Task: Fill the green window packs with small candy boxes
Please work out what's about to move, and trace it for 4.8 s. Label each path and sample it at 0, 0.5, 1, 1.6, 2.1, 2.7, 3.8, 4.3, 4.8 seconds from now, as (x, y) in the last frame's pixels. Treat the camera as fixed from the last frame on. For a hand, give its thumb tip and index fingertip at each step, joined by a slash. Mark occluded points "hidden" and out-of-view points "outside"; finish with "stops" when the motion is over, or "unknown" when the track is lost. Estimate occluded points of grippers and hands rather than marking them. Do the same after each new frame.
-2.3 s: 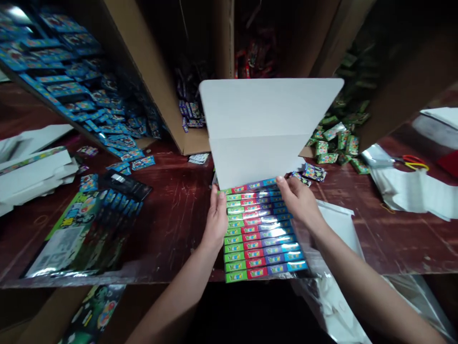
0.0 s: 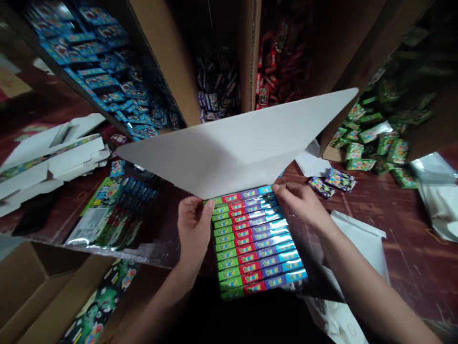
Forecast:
green printed candy display box: (254, 229) (255, 226) (249, 217) (257, 242) (250, 214) (228, 206) hidden (216, 218) (216, 218)
row of filled green window packs: (256, 243) (256, 239) (245, 235) hidden hidden hidden hidden hidden hidden
left hand: (212, 202)/(204, 199) (222, 196)/(218, 188) (196, 187)/(214, 168) (226, 228)/(233, 213) (240, 264)/(254, 242) (228, 249)/(241, 227) unknown

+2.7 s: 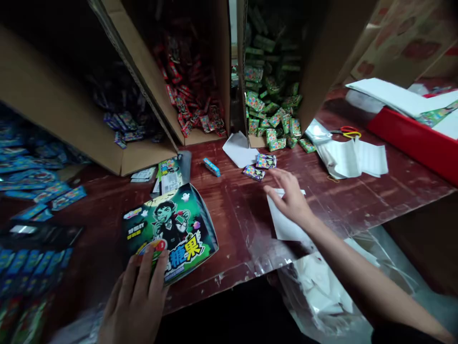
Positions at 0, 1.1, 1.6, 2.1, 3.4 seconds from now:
green printed candy display box: (170, 232) hidden (156, 252) stops
black tape dispenser: (39, 234) hidden hidden hidden (82, 225)
right hand: (264, 194)/(263, 175) (304, 157)/(326, 148) unknown

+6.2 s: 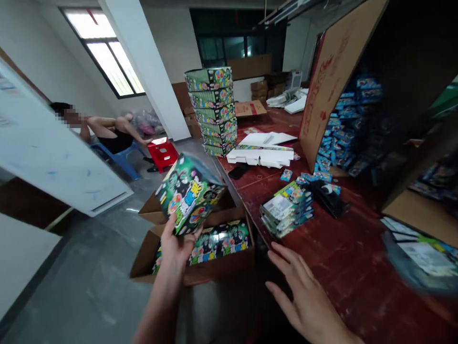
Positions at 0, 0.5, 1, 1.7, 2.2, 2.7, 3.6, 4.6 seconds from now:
green printed candy display box: (190, 194) (215, 162) (210, 169) (247, 185) (233, 175) (219, 165) (224, 170) (216, 152)
pile of flat unfolded display boxes: (263, 151) (263, 151) (263, 148) (263, 147) (268, 148) stops
left hand: (179, 214)/(186, 208) (204, 167)/(208, 168) (208, 171)/(212, 170) (236, 186)/(234, 186) unknown
right hand: (278, 280)/(272, 250) (306, 189)/(305, 177) (268, 171)/(259, 160) (270, 155)/(269, 155) (271, 168)/(264, 152) (280, 157)/(273, 152) (279, 176)/(272, 172) (273, 185)/(268, 179)

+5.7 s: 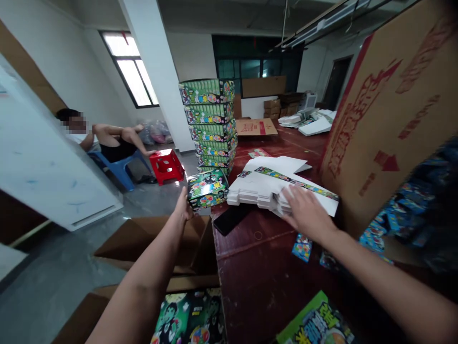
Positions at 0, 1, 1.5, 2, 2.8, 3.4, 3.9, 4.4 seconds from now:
green printed candy display box: (290, 183) (284, 186) (348, 124) hidden hidden hidden hidden hidden
left hand: (185, 187)/(197, 194) (203, 183)/(190, 186) (262, 233)/(222, 169) unknown
right hand: (283, 218)/(283, 197) (288, 209)/(293, 202) outside/(412, 121) unknown

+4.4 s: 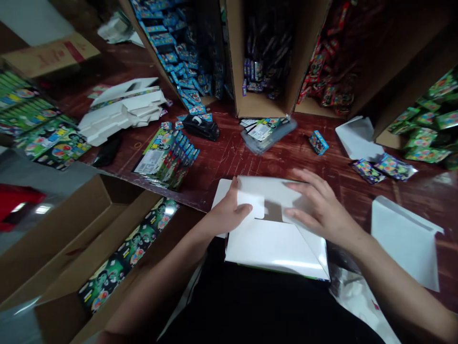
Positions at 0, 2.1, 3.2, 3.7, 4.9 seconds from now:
green printed candy display box: (273, 227) outside (116, 152) stops
stack of filled green window packs: (167, 156) (167, 156) (193, 180) (215, 197) (199, 175)
left hand: (255, 207)/(240, 179) outside (163, 189)/(175, 192) (184, 197)/(201, 200) (201, 197)/(179, 172)
right hand: (290, 210)/(288, 184) (149, 90)/(133, 40) (181, 156)/(184, 149) (198, 167)/(205, 173) (212, 181)/(195, 176)

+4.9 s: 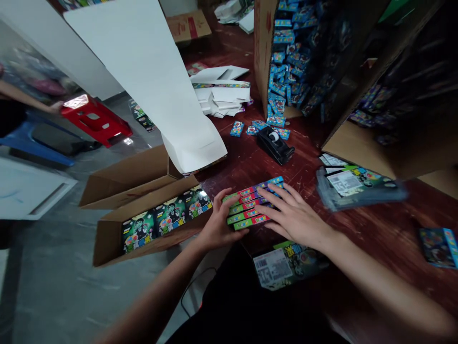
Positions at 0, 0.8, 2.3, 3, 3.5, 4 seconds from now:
green printed candy display box: (192, 139) (192, 139) (222, 172) (220, 171) stops
stack of filled green window packs: (255, 204) (273, 214) (191, 153) (210, 183) (215, 176) (211, 168)
left hand: (249, 233)/(241, 198) (257, 242)/(254, 195) (223, 203)/(227, 199) unknown
right hand: (268, 224)/(254, 209) (305, 244)/(293, 233) (203, 175)/(188, 126) (214, 204)/(197, 166) (206, 193)/(203, 190) (203, 192)/(191, 191)

